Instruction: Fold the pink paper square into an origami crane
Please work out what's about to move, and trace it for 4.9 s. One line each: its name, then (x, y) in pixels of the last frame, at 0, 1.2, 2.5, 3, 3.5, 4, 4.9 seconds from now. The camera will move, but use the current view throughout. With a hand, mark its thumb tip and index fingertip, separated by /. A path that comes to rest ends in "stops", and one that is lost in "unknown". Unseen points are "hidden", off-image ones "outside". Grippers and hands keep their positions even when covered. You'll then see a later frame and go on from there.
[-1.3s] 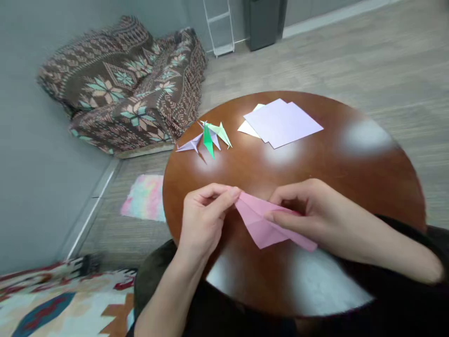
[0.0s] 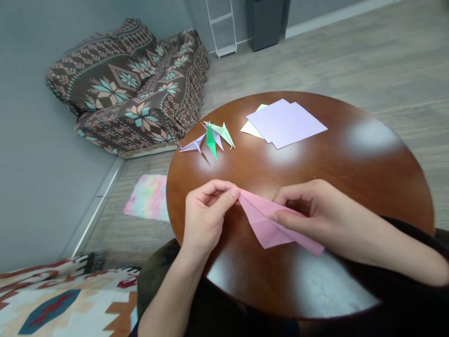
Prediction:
pink origami paper: (271, 225) (272, 222) (276, 222) (277, 230) (279, 233) stops
left hand: (239, 191)/(237, 192) (259, 203)/(256, 205) (274, 219)/(273, 213) (273, 225)/(272, 219) (272, 222)/(269, 223) (250, 206)/(248, 208) (231, 196)/(230, 199)
right hand: (275, 221)/(283, 231) (272, 218)/(279, 229) (276, 214)/(280, 226) (283, 225)/(290, 235) (284, 226)/(295, 238) (285, 229)/(298, 239) (285, 232)/(300, 240)

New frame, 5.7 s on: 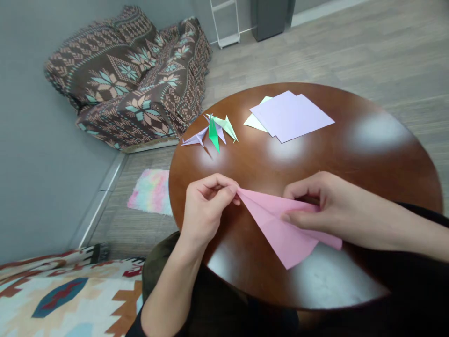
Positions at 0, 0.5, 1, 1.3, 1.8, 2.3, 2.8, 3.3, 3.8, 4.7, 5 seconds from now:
pink origami paper: (283, 227) (280, 226) (278, 216) (277, 213) (276, 217) (271, 207) (260, 195) (267, 217) (254, 188) (252, 194) (246, 195)
left hand: (239, 187)/(237, 193) (272, 206)/(262, 201) (280, 210)/(267, 202) (273, 204)/(268, 196) (257, 195)/(249, 183) (276, 200)/(275, 198) (252, 198)/(245, 166) (249, 192)/(250, 184) (240, 180)/(244, 168) (231, 176)/(244, 164) (223, 171)/(233, 170)
right hand: (291, 226)/(302, 233) (284, 221)/(292, 229) (282, 208)/(283, 219) (282, 205)/(282, 216) (276, 205)/(284, 218) (269, 195)/(272, 204) (273, 192)/(284, 196) (279, 178)/(284, 168) (282, 201)/(271, 203) (269, 210)/(265, 209) (263, 219)/(265, 214)

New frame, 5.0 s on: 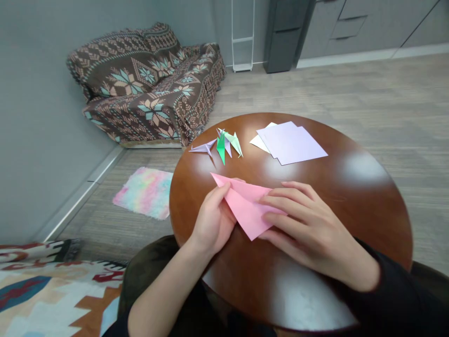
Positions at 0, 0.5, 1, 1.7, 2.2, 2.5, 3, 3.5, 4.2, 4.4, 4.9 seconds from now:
pink origami paper: (250, 206) (256, 216) (265, 208) (267, 212) (266, 214) (266, 227) (261, 235) (267, 280) (240, 287) (239, 289) (252, 185)
left hand: (232, 181)/(241, 182) (234, 183)/(236, 177) (239, 182)/(237, 168) (252, 194)/(237, 168) (260, 211)/(241, 172) (250, 199)/(250, 181) (256, 198)/(265, 206) (284, 234)/(285, 257) (272, 256)/(253, 266) (276, 262)/(265, 276) (286, 231)/(285, 194)
right hand: (263, 231)/(265, 226) (277, 194)/(269, 194) (277, 205)/(290, 170) (278, 202)/(282, 186) (287, 189)/(295, 166) (268, 219)/(281, 222) (267, 212)/(278, 217) (267, 223)/(277, 228) (283, 258)/(275, 249) (282, 274)/(285, 278) (283, 201)/(285, 198)

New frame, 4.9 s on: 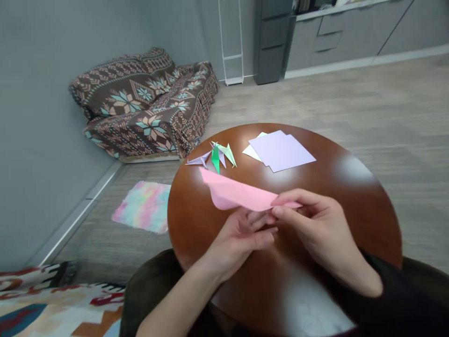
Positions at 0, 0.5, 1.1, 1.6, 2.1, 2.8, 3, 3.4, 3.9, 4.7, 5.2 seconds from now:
pink origami paper: (242, 196) (230, 202) (234, 193) (234, 200) (235, 207) (236, 200) (229, 203) (224, 202) (221, 202) (220, 208) (220, 206)
left hand: (275, 237)/(274, 202) (244, 202)/(243, 195) (238, 199)/(238, 187) (247, 209)/(246, 196) (243, 203)/(244, 199) (259, 226)/(251, 184) (258, 202)/(256, 202) (258, 204)/(254, 210) (257, 203)/(251, 209) (260, 206)/(260, 223) (258, 203)/(254, 219)
right hand: (269, 209)/(272, 206) (256, 225)/(250, 213) (272, 216)/(257, 213) (276, 212)/(259, 203) (272, 217)/(254, 215) (271, 205)/(270, 205) (261, 217)/(264, 213) (261, 220)/(272, 216) (261, 223)/(279, 222) (261, 216)/(268, 222) (262, 214)/(270, 221)

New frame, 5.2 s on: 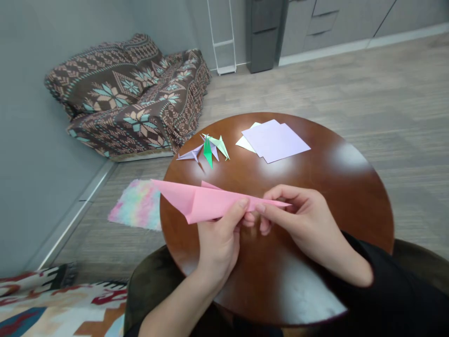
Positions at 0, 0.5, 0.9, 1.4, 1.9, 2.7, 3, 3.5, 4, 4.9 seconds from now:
pink origami paper: (208, 202) (208, 203) (203, 204) (201, 209) (194, 209) (191, 230) (192, 227) (182, 230) (195, 236) (193, 222)
left hand: (248, 197)/(245, 214) (246, 197)/(241, 208) (244, 196)/(240, 205) (250, 198)/(246, 209) (247, 196)/(242, 209) (250, 203)/(257, 222) (251, 199)/(255, 219) (242, 198)/(238, 210) (256, 202)/(259, 224) (253, 204)/(254, 225)
right hand: (252, 208)/(262, 215) (255, 205)/(261, 212) (257, 202)/(265, 208) (256, 207)/(264, 211) (258, 202)/(264, 207) (258, 206)/(264, 211) (259, 204)/(265, 209) (274, 190)/(276, 195) (258, 207)/(263, 211) (254, 210)/(261, 216)

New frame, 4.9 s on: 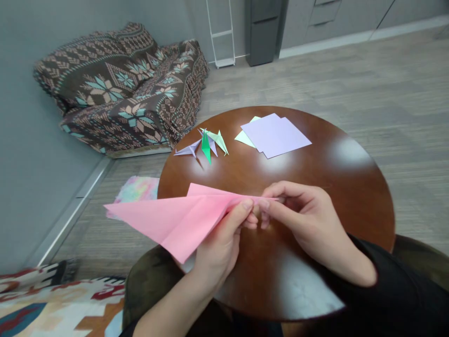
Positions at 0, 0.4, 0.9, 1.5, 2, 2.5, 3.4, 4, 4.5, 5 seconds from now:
pink origami paper: (189, 219) (185, 205) (189, 207) (196, 203) (202, 199) (219, 193) (225, 194) (203, 202) (182, 209) (195, 201)
left hand: (253, 200)/(254, 222) (242, 197)/(240, 196) (247, 199)/(245, 200) (244, 202)/(247, 202) (247, 203)/(247, 201) (250, 204)/(246, 220) (255, 208)/(250, 223) (252, 204)/(244, 218) (239, 197)/(237, 218) (245, 204)/(238, 223)
right hand: (254, 206)/(261, 212) (254, 210)/(263, 214) (255, 214)/(265, 223) (260, 222)/(265, 226) (259, 225)/(259, 229) (261, 221)/(261, 229) (259, 223)/(258, 235) (262, 219)/(263, 227) (268, 210)/(272, 211) (260, 210)/(264, 215)

